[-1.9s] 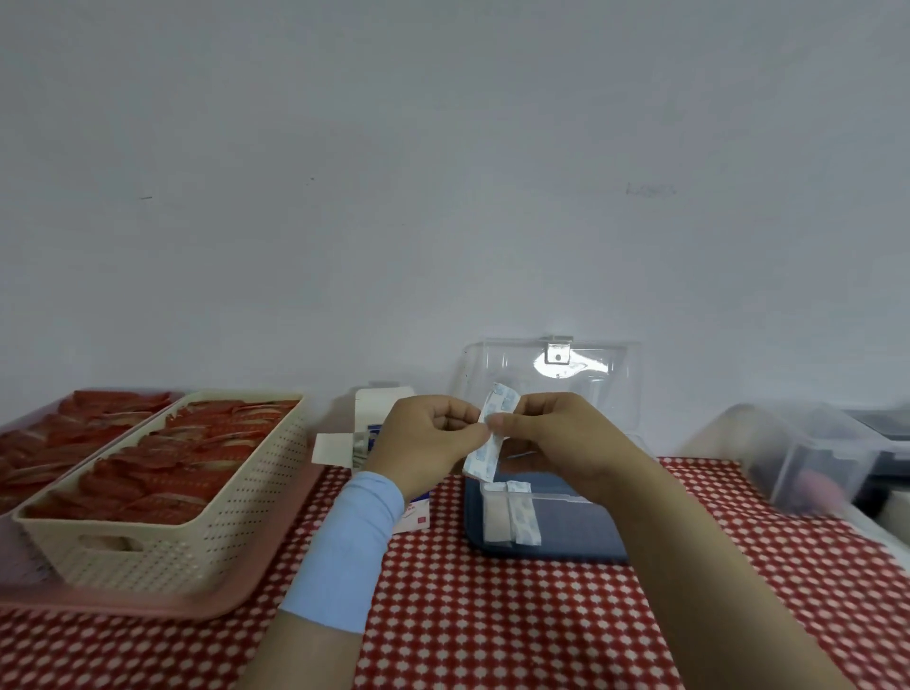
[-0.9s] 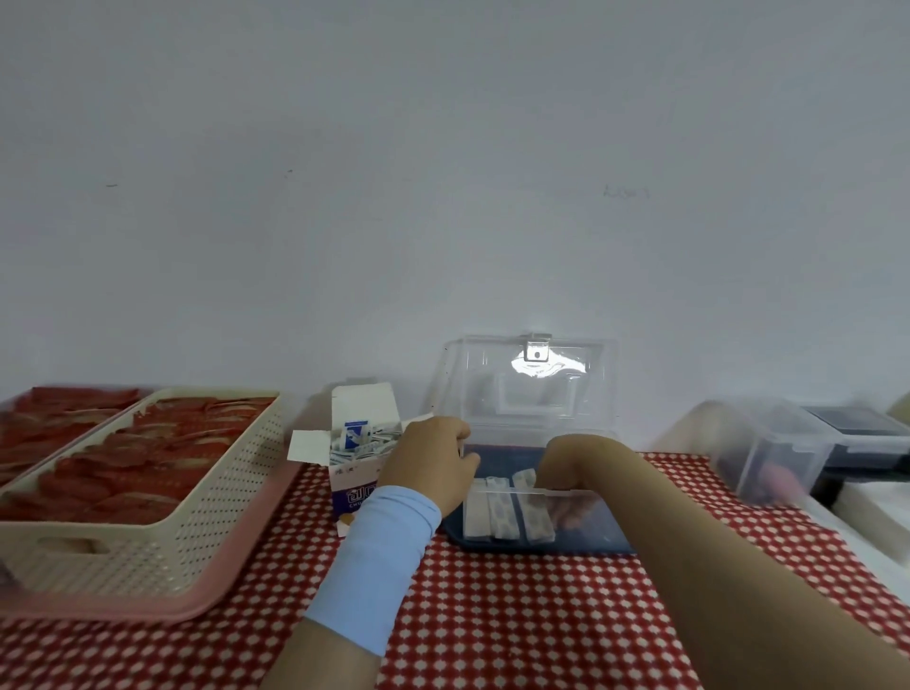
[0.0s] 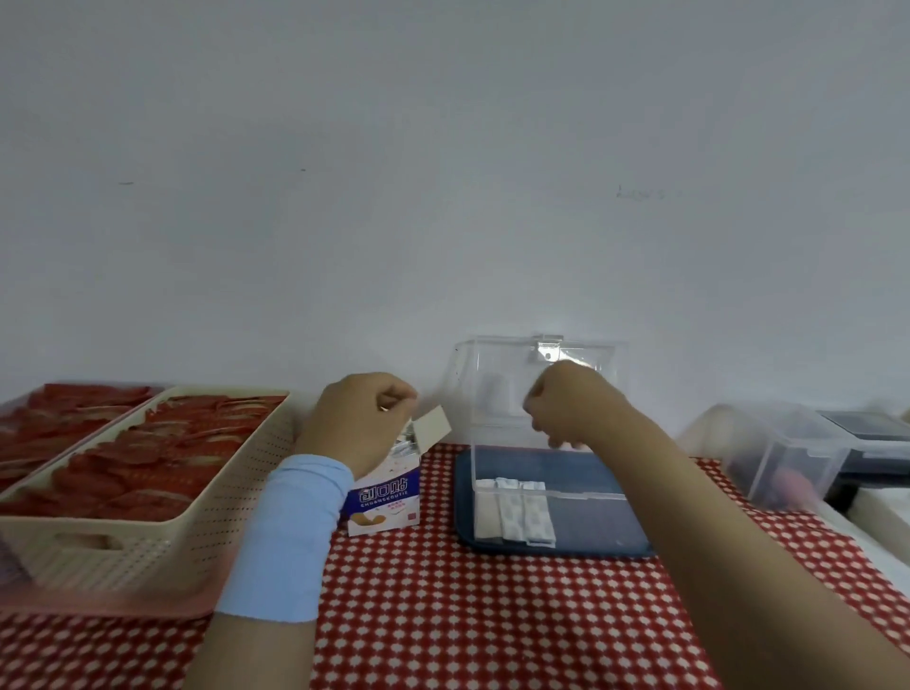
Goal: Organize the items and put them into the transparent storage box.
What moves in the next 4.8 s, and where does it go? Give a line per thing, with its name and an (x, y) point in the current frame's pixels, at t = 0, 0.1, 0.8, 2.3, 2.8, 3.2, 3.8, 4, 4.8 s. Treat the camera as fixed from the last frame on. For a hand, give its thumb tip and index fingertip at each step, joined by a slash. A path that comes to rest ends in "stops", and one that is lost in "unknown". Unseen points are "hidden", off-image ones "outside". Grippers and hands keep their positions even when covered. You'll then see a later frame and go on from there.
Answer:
white bandage stack with dark blue print: hidden hidden (346, 426) (316, 399) (314, 400) (343, 394) (420, 426) stops
left hand: (410, 395)/(418, 395) (376, 409)/(384, 403) (354, 428)/(362, 431) (320, 372)/(342, 388) (323, 378)/(332, 392) (353, 374)/(363, 389) (424, 390)/(452, 400) (419, 383)/(447, 392) (429, 394)/(456, 404)
right hand: (541, 409)/(535, 416) (481, 382)/(470, 387) (361, 422)/(367, 431) (371, 434)/(359, 435) (380, 413)/(372, 409) (428, 363)/(413, 367) (434, 390)/(436, 369) (406, 438)/(426, 411) (407, 481)/(437, 444)

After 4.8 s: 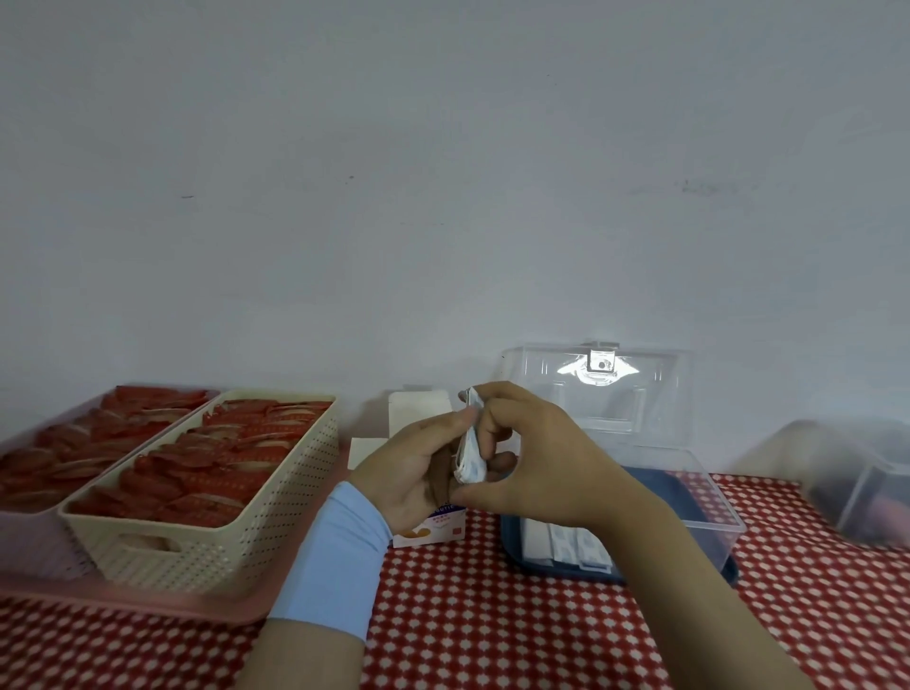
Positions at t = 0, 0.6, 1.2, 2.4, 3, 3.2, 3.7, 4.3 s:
white bandage stack with dark blue print: (469, 440) (524, 459) (624, 431) (623, 539) (631, 541) (631, 541) hidden hidden
left hand: (477, 406)/(506, 417) (524, 452)/(525, 452) (604, 440)/(608, 440) (600, 539)/(560, 547) (594, 503)/(598, 489) (502, 404)/(522, 403) (394, 434)/(409, 419) (397, 429)/(412, 411)
right hand: (455, 498)/(486, 460) (538, 427)/(531, 433) (614, 407)/(598, 413) (608, 509)/(626, 503) (644, 459)/(654, 468) (578, 405)/(578, 414) (434, 428)/(425, 428) (426, 414)/(427, 418)

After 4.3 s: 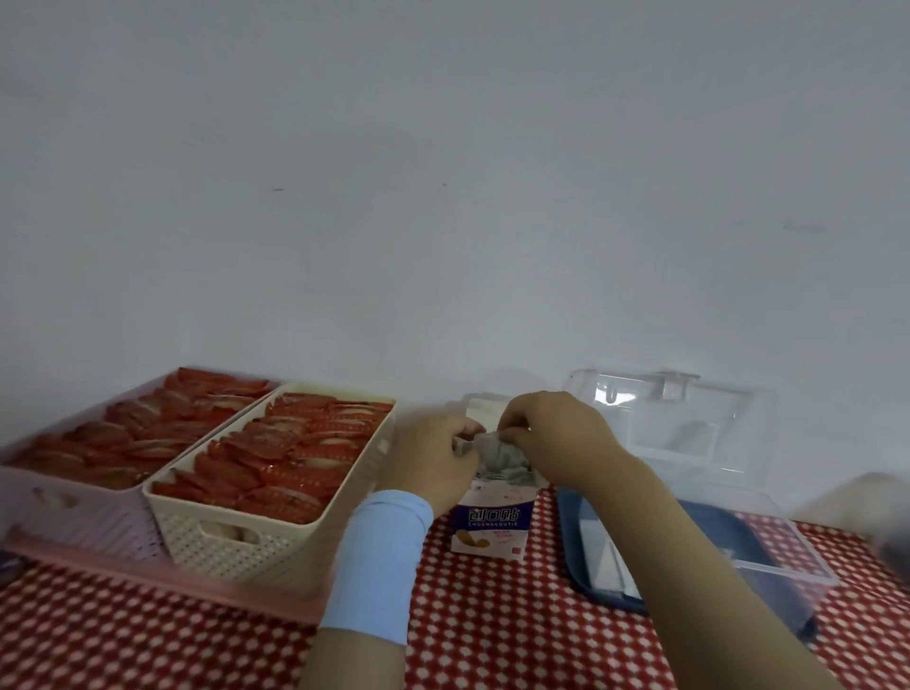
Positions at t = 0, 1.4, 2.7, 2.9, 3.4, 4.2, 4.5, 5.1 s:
white and blue bandage stack: (491, 450) (502, 454) (510, 455) (505, 438) (506, 446) (559, 479) (626, 477) (741, 489)
left hand: (471, 440)/(485, 424) (492, 415)/(500, 411) (515, 417)/(535, 424) (510, 412)/(527, 415) (508, 408)/(534, 420) (563, 465)/(558, 468) (612, 483)/(615, 475) (720, 492)/(717, 486)
right hand: (499, 428)/(498, 433) (517, 412)/(508, 415) (520, 401)/(520, 370) (498, 500)/(523, 458) (495, 506)/(522, 461) (578, 439)/(569, 451) (647, 436)/(635, 442) (752, 478)/(740, 478)

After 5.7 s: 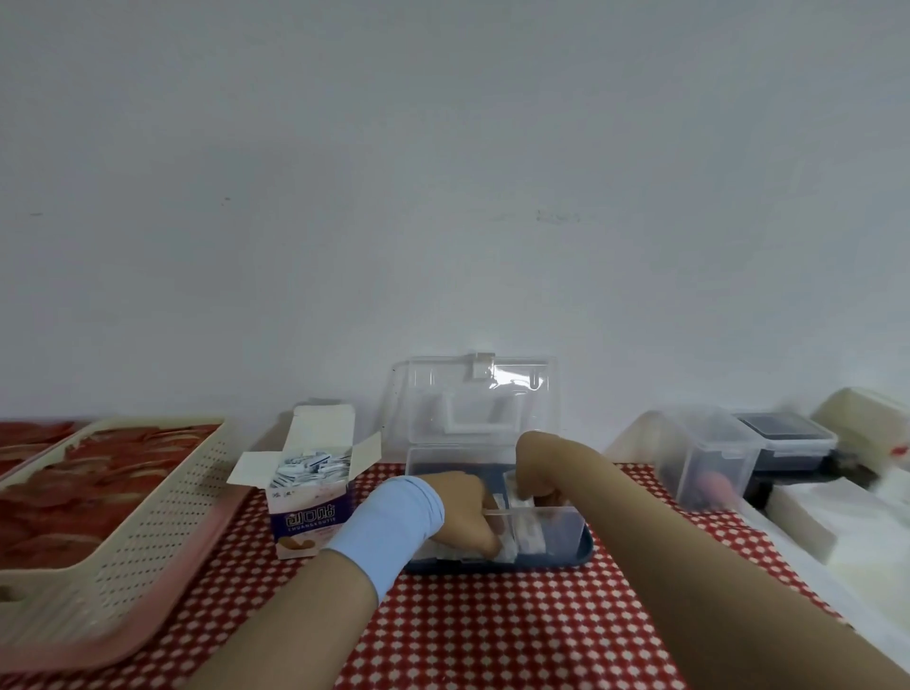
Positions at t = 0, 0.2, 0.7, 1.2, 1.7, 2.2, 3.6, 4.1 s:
left hand: (499, 547)/(478, 546) (495, 548)/(473, 549) (494, 545)/(474, 547) (482, 486)/(489, 477) (280, 448)/(297, 445) (280, 455)/(302, 443) (294, 409)/(304, 427) (279, 409)/(311, 413)
right hand: (523, 486)/(528, 483) (524, 497)/(524, 485) (519, 494)/(525, 478) (518, 448)/(525, 461) (328, 435)/(317, 438) (315, 456)/(316, 457) (303, 403)/(291, 390) (282, 398)/(285, 361)

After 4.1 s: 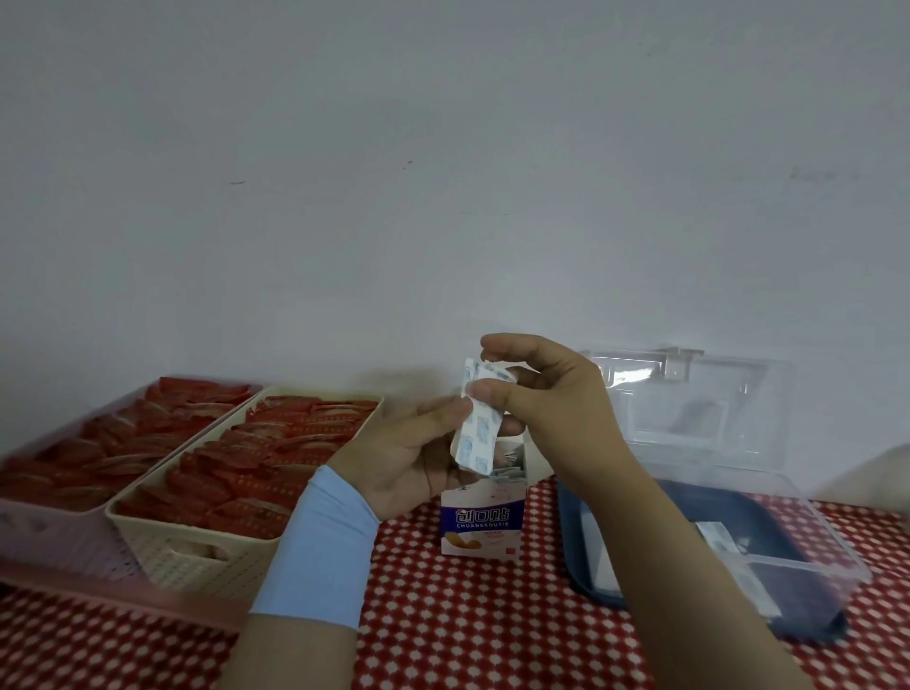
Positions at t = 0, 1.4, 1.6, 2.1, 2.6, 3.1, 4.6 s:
plain white bandage stack: (481, 418) (434, 398) (462, 406) (467, 434) (433, 403) (445, 409) (567, 447)
left hand: (479, 399)/(508, 406) (443, 395)/(441, 403) (465, 412)/(478, 417) (460, 412)/(492, 418) (433, 379)/(446, 389) (447, 389)/(457, 400) (562, 412)/(594, 425)
right hand: (478, 386)/(482, 343) (499, 393)/(489, 397) (494, 396)/(483, 396) (476, 399)/(472, 368) (502, 464)/(492, 461) (499, 447)/(490, 421) (565, 446)/(599, 429)

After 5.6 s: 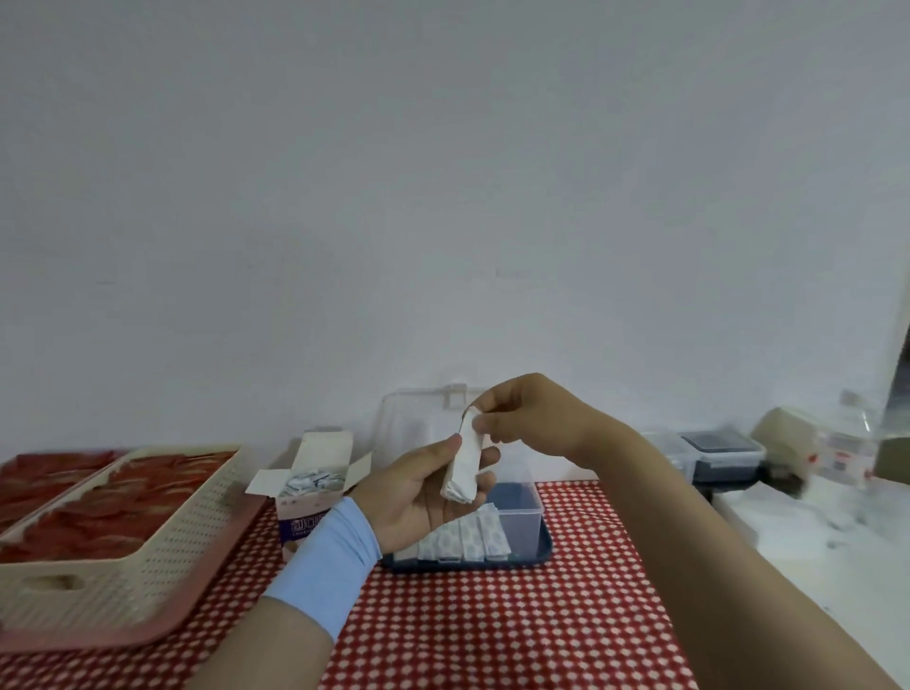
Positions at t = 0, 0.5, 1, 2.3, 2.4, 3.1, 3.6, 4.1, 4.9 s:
plain white bandage stack: (464, 455) (497, 435) (520, 490) (515, 534) stops
left hand: (462, 439)/(491, 442) (493, 438)/(508, 443) (512, 519)/(504, 512) (497, 556)/(479, 547) (497, 554)/(483, 545) (484, 508)/(487, 501) (308, 453)/(322, 448) (301, 456)/(315, 450) (311, 468)/(314, 452)
right hand: (482, 422)/(470, 423) (512, 418)/(504, 420) (524, 467)/(518, 466) (514, 500)/(513, 477) (517, 500)/(514, 474) (501, 458)/(501, 462) (346, 440)/(336, 439) (328, 471)/(328, 474) (347, 403)/(334, 405)

